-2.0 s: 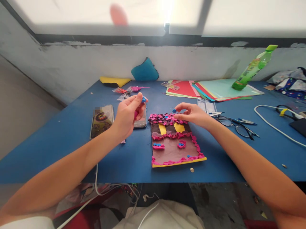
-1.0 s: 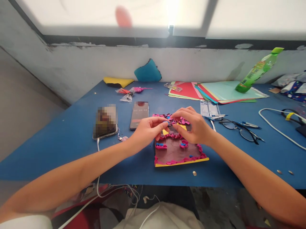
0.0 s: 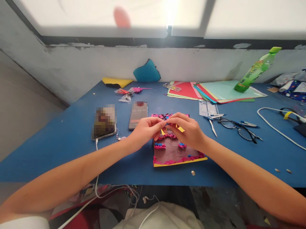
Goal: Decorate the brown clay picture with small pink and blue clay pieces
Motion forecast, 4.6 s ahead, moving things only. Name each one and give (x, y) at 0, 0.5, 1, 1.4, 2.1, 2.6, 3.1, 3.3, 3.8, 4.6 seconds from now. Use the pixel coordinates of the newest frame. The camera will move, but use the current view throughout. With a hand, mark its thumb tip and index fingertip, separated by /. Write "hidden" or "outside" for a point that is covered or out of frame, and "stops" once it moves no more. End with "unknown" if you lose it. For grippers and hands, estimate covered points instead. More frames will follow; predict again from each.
small lump of blue clay: (166, 122) (154, 112) (157, 115) (158, 116) (161, 120) (161, 119) (160, 119) (160, 119) (161, 119) (166, 122)
left hand: (172, 122)/(166, 129) (159, 108)/(154, 116) (161, 112)/(154, 120) (162, 113)/(154, 121) (165, 118)/(157, 125) (164, 118)/(157, 125) (161, 117)/(156, 124) (162, 116)/(156, 124) (164, 117)/(157, 124) (170, 122)/(164, 129)
right hand: (169, 125)/(165, 126) (189, 100)/(189, 109) (180, 106)/(181, 112) (181, 106)/(184, 116) (174, 115)/(186, 117) (172, 116)/(184, 115) (185, 118)/(175, 119) (183, 119)/(174, 120) (179, 118)/(174, 118) (167, 125)/(164, 122)

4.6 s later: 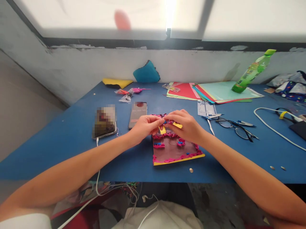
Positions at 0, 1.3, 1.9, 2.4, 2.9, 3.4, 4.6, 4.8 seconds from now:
small lump of blue clay: (165, 122) (156, 115) (156, 115) (156, 116) (158, 116) (159, 118) (165, 121) (165, 122)
left hand: (168, 121)/(163, 128) (157, 112)/(152, 120) (157, 112)/(152, 119) (156, 113)/(152, 121) (157, 114)/(154, 122) (160, 115)/(155, 122) (170, 121)/(163, 127) (171, 122)/(159, 129)
right hand: (166, 124)/(162, 121) (173, 111)/(188, 114) (181, 116)/(174, 112) (178, 123)/(173, 119) (180, 117)/(176, 117) (179, 119)/(172, 116) (166, 124)/(164, 124) (167, 124)/(165, 128)

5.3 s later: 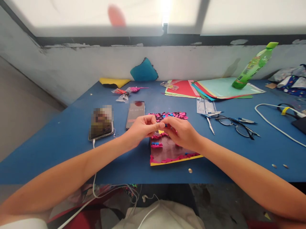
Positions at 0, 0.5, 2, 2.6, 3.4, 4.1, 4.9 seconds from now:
left hand: (170, 124)/(152, 128) (168, 117)/(152, 132) (167, 118)/(155, 132) unknown
right hand: (164, 127)/(160, 128) (161, 129)/(175, 134) (164, 124)/(161, 124) (164, 123)/(163, 125) (164, 123)/(163, 123) (164, 123)/(163, 123) (162, 125)/(168, 127)

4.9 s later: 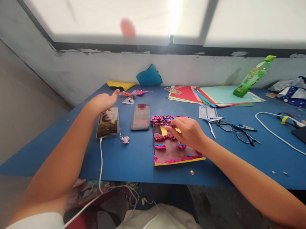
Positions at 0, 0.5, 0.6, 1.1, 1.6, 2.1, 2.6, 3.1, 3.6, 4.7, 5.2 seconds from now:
small lump of blue clay: (166, 127) (164, 129) (166, 129) (163, 122) (167, 122) (164, 125) (163, 122) (161, 119) (157, 114) hidden hidden
left hand: (122, 91)/(114, 107) (169, 122)/(155, 139) (172, 124)/(160, 142) (165, 120)/(162, 126) (171, 123)/(162, 132) (166, 126)/(168, 129) (173, 130)/(164, 133) (167, 120)/(161, 125) (158, 111)/(157, 115) (121, 89)/(109, 102) (127, 87)/(120, 101)
right hand: (167, 127)/(172, 130) (165, 133)/(166, 130) (166, 132)/(166, 129) (169, 126)/(164, 125) (169, 127)/(168, 126) (170, 127)/(165, 126) (167, 130)/(164, 129) (176, 122)/(174, 127) (172, 117)/(178, 122) (174, 116)/(177, 121) (176, 119)/(178, 120)

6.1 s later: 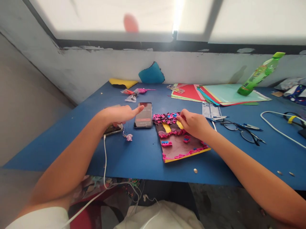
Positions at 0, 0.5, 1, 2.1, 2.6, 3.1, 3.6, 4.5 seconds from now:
small lump of blue clay: hidden hidden (134, 100) hidden hidden hidden (164, 120) (156, 107)
left hand: (145, 108)/(131, 122) (142, 102)/(125, 108) (145, 98)/(135, 110) (170, 132)/(163, 132) (176, 142)/(167, 141) (178, 148)/(168, 147) (167, 122)/(166, 127) (156, 107)/(156, 111)
right hand: (179, 118)/(181, 118) (179, 119)/(182, 118) (180, 119)/(180, 119) (173, 125)/(177, 123) (175, 123)/(166, 120) (167, 130)/(164, 126) (173, 120)/(170, 121) (179, 114)/(182, 120)

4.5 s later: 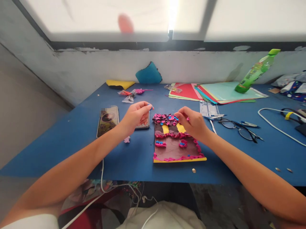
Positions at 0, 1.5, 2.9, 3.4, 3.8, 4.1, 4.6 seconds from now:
small lump of blue clay: (153, 107) (155, 112) (157, 114) stops
left hand: (153, 107)/(152, 111) (155, 111)/(155, 114) stops
right hand: (176, 113)/(179, 120) (166, 127)/(176, 125) (167, 125)/(171, 125) (171, 120)/(170, 123) (172, 121)/(170, 121) (172, 120)/(171, 122) (172, 122)/(172, 125)

